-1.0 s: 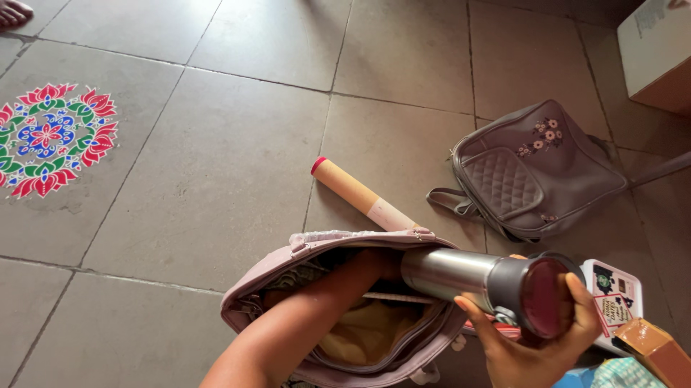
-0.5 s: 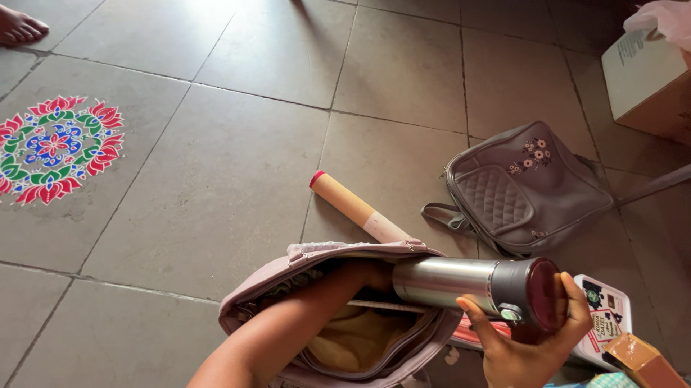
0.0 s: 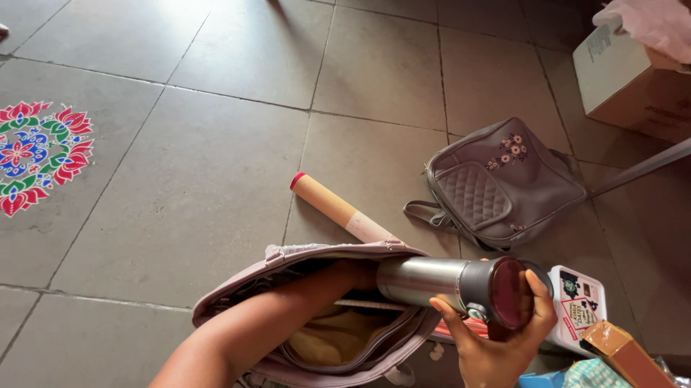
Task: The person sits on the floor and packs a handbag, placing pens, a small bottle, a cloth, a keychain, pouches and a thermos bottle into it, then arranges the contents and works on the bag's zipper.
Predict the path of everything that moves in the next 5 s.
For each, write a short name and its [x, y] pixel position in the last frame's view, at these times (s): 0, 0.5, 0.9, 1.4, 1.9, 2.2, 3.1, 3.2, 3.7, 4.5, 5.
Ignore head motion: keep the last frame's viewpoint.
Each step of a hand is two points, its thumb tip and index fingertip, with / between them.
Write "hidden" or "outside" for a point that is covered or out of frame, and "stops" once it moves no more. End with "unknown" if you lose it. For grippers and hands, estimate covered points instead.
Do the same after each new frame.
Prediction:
steel thermos with maroon lid: [453, 287] [449, 292] [450, 311] [451, 320] [498, 318] [473, 362] [393, 302] [399, 302] [367, 280] hidden hidden
mauve pink handbag: [322, 316] [318, 312] [304, 305] [284, 290] [302, 289] [311, 301] [304, 312] [310, 313] [313, 304] [327, 316] [328, 315]
left hand: [403, 253]/[420, 260] [395, 261]/[409, 271] [402, 265]/[401, 258] [376, 259]/[374, 257] [333, 283]/[331, 285] [384, 291]/[385, 269] [379, 336]/[377, 267] [407, 341]/[397, 266] [380, 299]/[372, 259] [248, 365]/[245, 309] [227, 312]/[226, 291]
right hand: [435, 305]/[527, 275] [433, 310]/[523, 280] [429, 326]/[525, 303] [429, 335]/[528, 311] [489, 337]/[617, 331] [443, 383]/[583, 373] [399, 331]/[389, 288] [424, 313]/[428, 288] [426, 311]/[421, 296] [371, 321]/[367, 277] [402, 295]/[383, 285]

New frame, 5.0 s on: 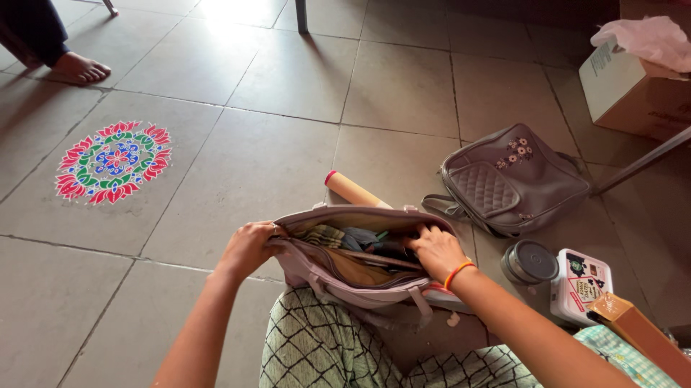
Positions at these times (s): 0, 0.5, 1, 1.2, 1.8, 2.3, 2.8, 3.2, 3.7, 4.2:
mauve pink handbag: [360, 259] [368, 264] [365, 254] [367, 249] [369, 268] [373, 270] [369, 267] [373, 262] [375, 260] [376, 254]
left hand: [286, 249]/[284, 234] [288, 240]/[292, 225] [291, 252]/[299, 223] [313, 234]/[327, 222] [307, 227]/[301, 222] [308, 215]/[303, 213] [282, 223]/[280, 211] [285, 220]/[294, 212] [282, 229]/[292, 216] [287, 234]/[293, 219]
right hand: [418, 248]/[402, 241] [421, 249]/[421, 250] [408, 268]/[393, 256] [413, 274]/[398, 267] [445, 264]/[445, 257] [458, 263]/[447, 248] [400, 243]/[402, 236] [295, 219]/[303, 218] [301, 226]/[305, 230] [306, 239]/[317, 244]

